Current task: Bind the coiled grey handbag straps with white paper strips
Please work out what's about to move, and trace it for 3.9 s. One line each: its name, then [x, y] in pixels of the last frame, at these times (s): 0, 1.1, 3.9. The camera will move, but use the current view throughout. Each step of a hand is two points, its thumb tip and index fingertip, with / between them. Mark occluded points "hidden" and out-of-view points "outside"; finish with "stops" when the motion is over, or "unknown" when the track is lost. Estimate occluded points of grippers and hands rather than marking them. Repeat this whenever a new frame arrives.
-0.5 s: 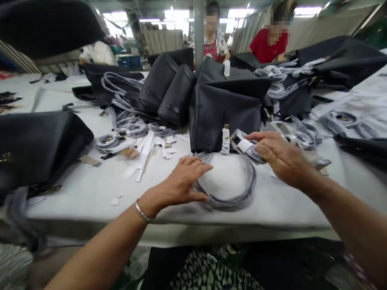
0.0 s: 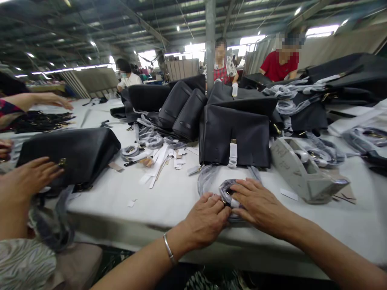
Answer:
coiled grey strap: [230, 193] [240, 207] hidden
right hand: [237, 204]/[231, 198] [248, 196]/[236, 186] [177, 150]/[179, 152]

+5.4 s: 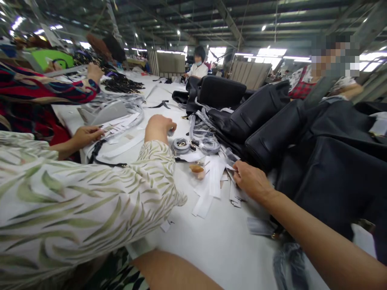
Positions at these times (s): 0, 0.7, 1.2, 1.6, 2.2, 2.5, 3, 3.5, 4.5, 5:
white paper strip with brown back: [230, 167] [230, 173] [293, 208] hidden hidden hidden hidden hidden hidden outside
right hand: [237, 173]/[235, 172] [230, 168]/[231, 173] [324, 214]/[319, 219] unknown

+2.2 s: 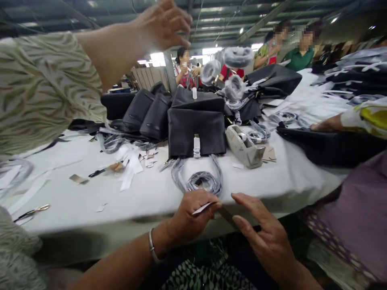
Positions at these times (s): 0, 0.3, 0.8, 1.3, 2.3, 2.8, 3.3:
coiled grey strap: [202, 183] [202, 183] [202, 183] [206, 179] [197, 170] [197, 169] [198, 175]
white paper strip with brown back: [216, 209] [209, 218] [240, 229] [236, 238] [201, 204] [203, 199] [206, 204]
left hand: [220, 206]/[219, 213] [220, 217]/[221, 220] [203, 208]/[204, 189] [201, 195]/[203, 188] [196, 187]/[197, 181] [197, 181]/[201, 179] [203, 194]/[205, 180]
right hand: [239, 218]/[234, 199] [218, 215]/[210, 208] [242, 207]/[241, 207] [226, 213]/[223, 213] [201, 182]/[199, 179] [215, 185]/[216, 186] [204, 174]/[200, 173]

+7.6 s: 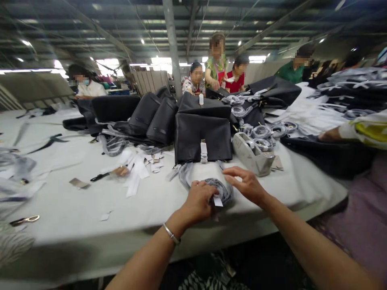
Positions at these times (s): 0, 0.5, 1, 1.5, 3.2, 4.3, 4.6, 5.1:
coiled grey strap: [216, 191] [212, 189] [212, 189] [212, 188] [210, 184] [210, 187] [211, 185] [213, 187]
white paper strip with brown back: [218, 201] [214, 200] [215, 201] [214, 199] [213, 192] [216, 198] stops
left hand: [216, 205]/[218, 195] [217, 205]/[217, 188] [216, 207]/[216, 188] [215, 206]/[216, 192] [208, 203]/[214, 184] [209, 198]/[216, 187] [212, 197]/[218, 188] [209, 196]/[216, 192]
right hand: [225, 175]/[221, 172] [220, 192]/[215, 193] [218, 188]/[213, 188] [220, 190]/[216, 188] unknown

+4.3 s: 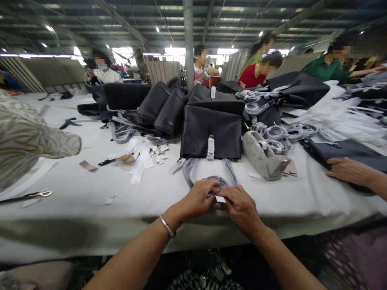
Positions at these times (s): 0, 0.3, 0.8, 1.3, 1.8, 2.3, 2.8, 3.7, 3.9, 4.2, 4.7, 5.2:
white paper strip with brown back: [220, 199] [218, 197] [219, 196] [218, 199] [217, 206] [217, 198] [218, 194] [214, 191] [217, 193] [220, 190] [215, 181] [218, 183]
left hand: [213, 198]/[221, 188] [216, 197]/[223, 189] [213, 196]/[220, 193] [216, 194]/[221, 188] [215, 196]/[221, 197] [215, 196]/[221, 185] [212, 191]/[220, 181] [214, 201]/[225, 198] [218, 203]/[219, 200] [216, 203]/[221, 198] [216, 198]/[222, 193] [218, 202]/[218, 194]
right hand: [224, 195]/[217, 194] [220, 192]/[219, 195] [223, 202]/[223, 198] [224, 207]/[218, 205] [224, 218]/[216, 219] [218, 192]/[216, 195] [220, 194]/[219, 185] [221, 192]/[216, 191] [218, 190]/[217, 190] [217, 186]/[221, 188] [218, 183]/[219, 186] [219, 187]/[221, 189]

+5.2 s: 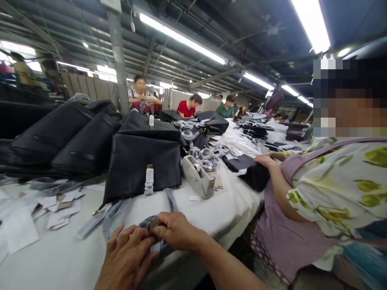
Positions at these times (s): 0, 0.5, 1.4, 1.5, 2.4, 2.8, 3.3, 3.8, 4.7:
white paper strip with brown back: [155, 226] [154, 243] [153, 246] [153, 247] [152, 260] [151, 262] [152, 261] [149, 261] hidden
left hand: [155, 253]/[156, 241] [155, 250]/[157, 244] [153, 248]/[147, 244] [151, 248]/[148, 242] [145, 254]/[155, 248] [146, 251]/[155, 248] [145, 265]/[153, 249] [145, 261]/[153, 249] [150, 267]/[147, 253]
right hand: [154, 231]/[158, 233] [154, 235]/[157, 240] [156, 244]/[153, 250] [157, 246]/[152, 252] [162, 256]/[150, 257] [159, 258]/[148, 261] [162, 259]/[149, 260] [158, 260]/[146, 262] [161, 250]/[155, 253]

